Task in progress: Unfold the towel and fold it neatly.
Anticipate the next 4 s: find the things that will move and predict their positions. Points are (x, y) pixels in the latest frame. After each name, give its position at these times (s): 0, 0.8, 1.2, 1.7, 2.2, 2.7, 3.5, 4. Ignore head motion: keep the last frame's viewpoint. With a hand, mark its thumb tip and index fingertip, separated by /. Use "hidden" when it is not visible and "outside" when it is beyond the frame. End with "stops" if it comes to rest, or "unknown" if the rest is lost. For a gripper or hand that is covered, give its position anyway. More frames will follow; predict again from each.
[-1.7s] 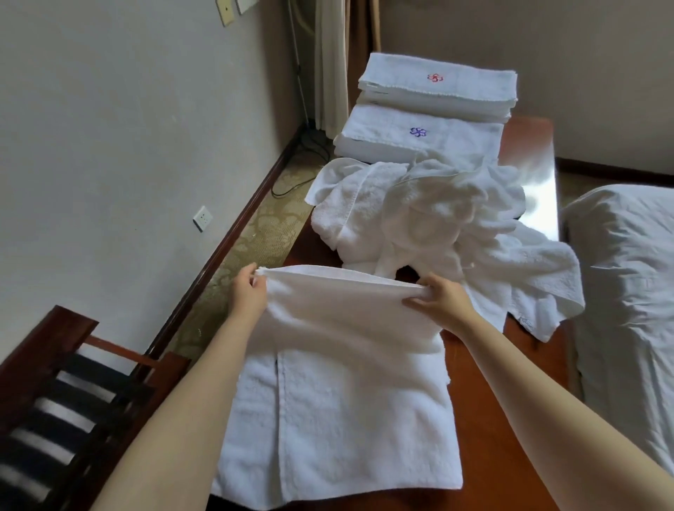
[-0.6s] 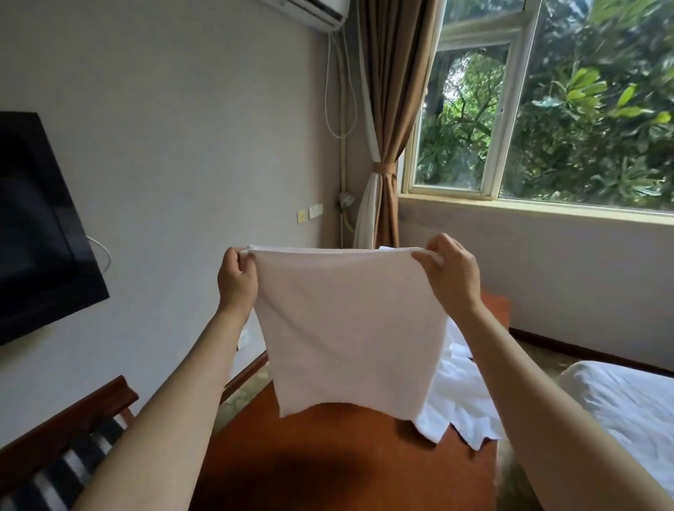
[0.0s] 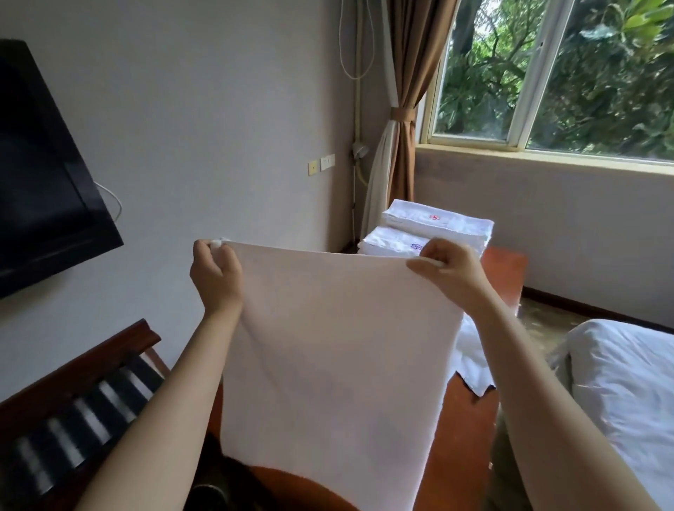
white towel with red flower emblem: (337, 369) (337, 399) (338, 402) (332, 401) (338, 403) (310, 397) (336, 397) (339, 404)
left hand: (220, 245)/(223, 252) (299, 301)/(298, 306) (308, 314)/(305, 312) (265, 346)/(265, 347) (282, 395)/(267, 398) (244, 369)/(232, 374) (296, 423)/(287, 419) (311, 466)/(308, 460)
right hand: (410, 261)/(425, 265) (407, 326)/(409, 327) (400, 330)/(400, 324) (298, 330)/(289, 329) (299, 332)/(294, 335) (316, 314)/(315, 309) (375, 348)/(378, 346) (391, 379)/(395, 380)

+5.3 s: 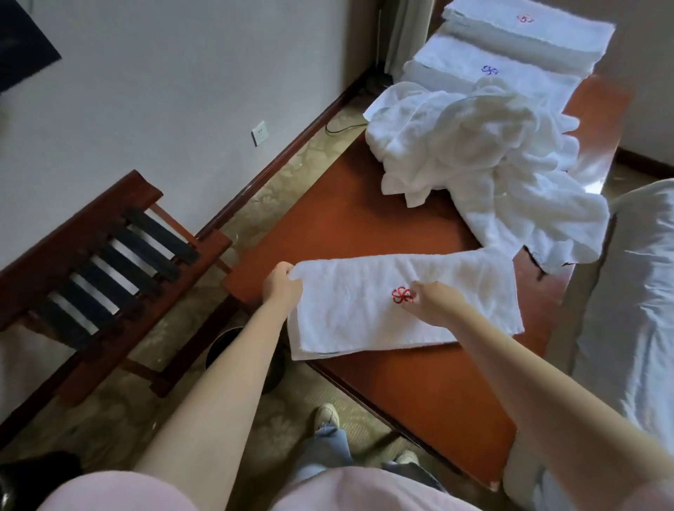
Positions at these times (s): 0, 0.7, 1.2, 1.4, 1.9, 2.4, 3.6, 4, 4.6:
left hand: (291, 284)/(295, 280) (300, 261)/(292, 268) (310, 263)/(296, 267) (303, 265)/(295, 270) (297, 274)/(297, 282) (289, 277)/(282, 281) (300, 302)/(293, 319) (324, 296)/(310, 273) (353, 299)/(333, 274)
right hand: (399, 297)/(414, 291) (511, 269)/(507, 277) (491, 257)/(482, 265) (479, 266)/(479, 269) (493, 292)/(479, 272) (507, 272)/(503, 261) (498, 288)/(505, 299) (454, 275)/(456, 251) (424, 277)/(425, 251)

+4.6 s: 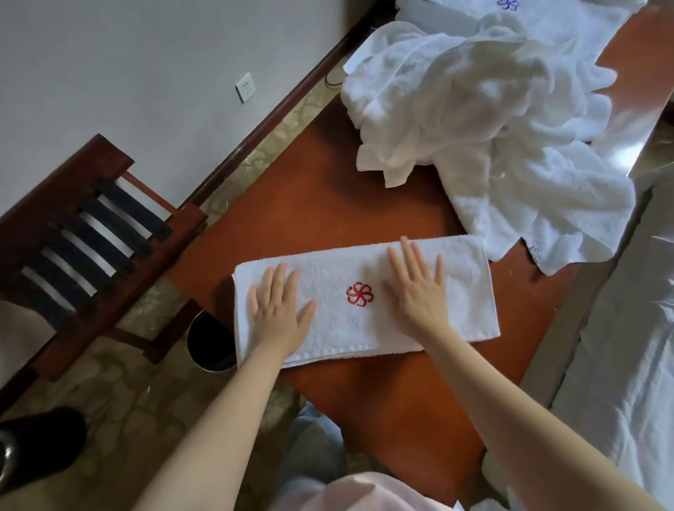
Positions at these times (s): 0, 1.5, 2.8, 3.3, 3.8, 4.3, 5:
white towel with red flower emblem: (360, 300) (371, 312) outside outside outside outside outside
left hand: (311, 298)/(292, 268) (271, 328)/(232, 289) outside outside outside outside outside
right hand: (394, 276)/(399, 244) (461, 293)/(469, 236) outside outside outside (609, 32)/(605, 20) outside

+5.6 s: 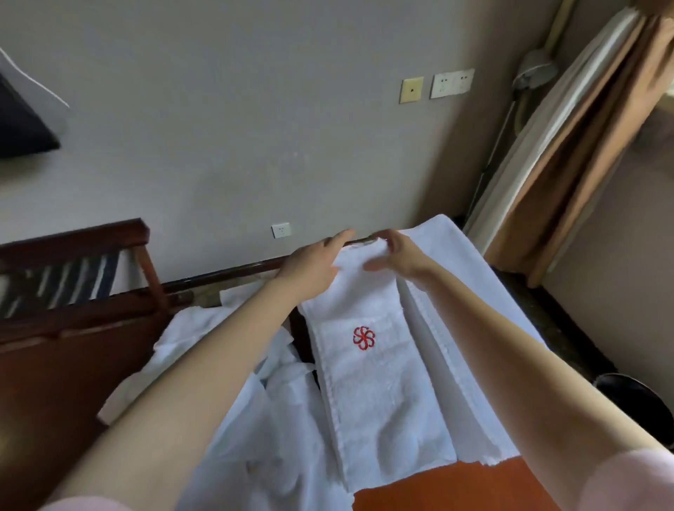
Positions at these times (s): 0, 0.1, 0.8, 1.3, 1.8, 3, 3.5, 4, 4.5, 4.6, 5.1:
white towel with blue flower emblem: (242, 443) (242, 443) (242, 443) (242, 443) (242, 443) (242, 443) (208, 434) (192, 457) outside outside outside
left hand: (336, 265)/(347, 227) (335, 266)/(336, 231) (313, 261)/(308, 257) (318, 273)/(322, 273) (345, 333)/(350, 328) (367, 415)/(363, 385) (208, 415)/(209, 400) (126, 401)/(70, 439) outside outside outside
right hand: (365, 272)/(373, 240) (368, 262)/(372, 250) (360, 252)/(367, 243) (360, 288)/(360, 267) (384, 333)/(385, 311) (413, 408)/(408, 390) (241, 458)/(253, 390) (165, 405)/(169, 426) outside outside outside

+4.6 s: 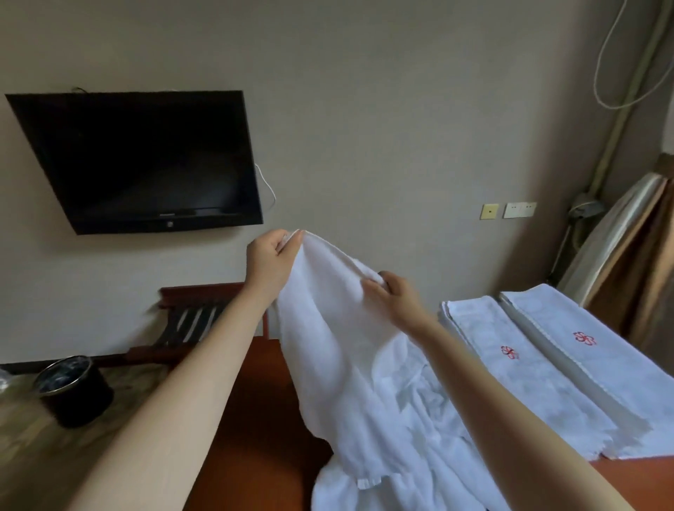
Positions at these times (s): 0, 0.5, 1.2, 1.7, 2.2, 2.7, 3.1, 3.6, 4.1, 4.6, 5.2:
white towel with blue flower emblem: (342, 363) (201, 421) (194, 430) (234, 328) (230, 302) (227, 382) (237, 397) (242, 406) (220, 442) (208, 490) (194, 487)
left hand: (305, 232)/(284, 254) (184, 350)/(149, 359) (159, 338)/(150, 351) (198, 245)/(205, 255) (199, 279)/(202, 272) (199, 383)/(207, 386) (214, 452)/(222, 448) (227, 471)/(226, 454) outside outside outside
right hand: (368, 282)/(384, 295) (240, 292)/(251, 307) (247, 352)/(248, 345) (284, 264)/(296, 287) (207, 295)/(216, 290) (193, 432)/(202, 426) (255, 466)/(284, 449) (242, 491)/(243, 491) outside outside outside

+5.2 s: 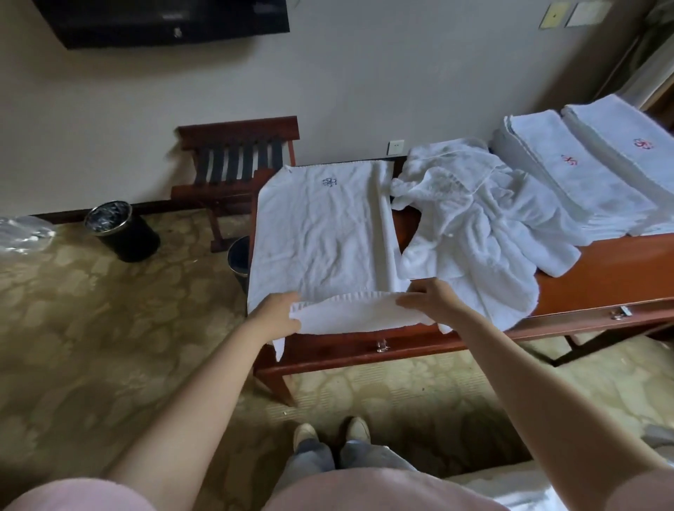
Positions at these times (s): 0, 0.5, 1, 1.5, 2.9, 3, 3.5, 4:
white towel with blue flower emblem: (326, 253) (328, 237) (325, 212) (324, 201) (324, 222) (324, 222) (334, 215) (328, 215)
left hand: (297, 323)/(297, 310) (241, 216)/(246, 223) (248, 160)/(249, 170) (258, 144)/(258, 151) (273, 175)/(270, 174) (279, 177)/(275, 176) (303, 177)/(290, 172) (298, 177)/(287, 172)
right hand: (398, 304)/(411, 312) (401, 211)/(414, 221) (388, 146)/(392, 153) (371, 123)/(376, 128) (343, 183)/(343, 182) (350, 174)/(349, 172) (340, 171)/(342, 167) (326, 170)/(327, 164)

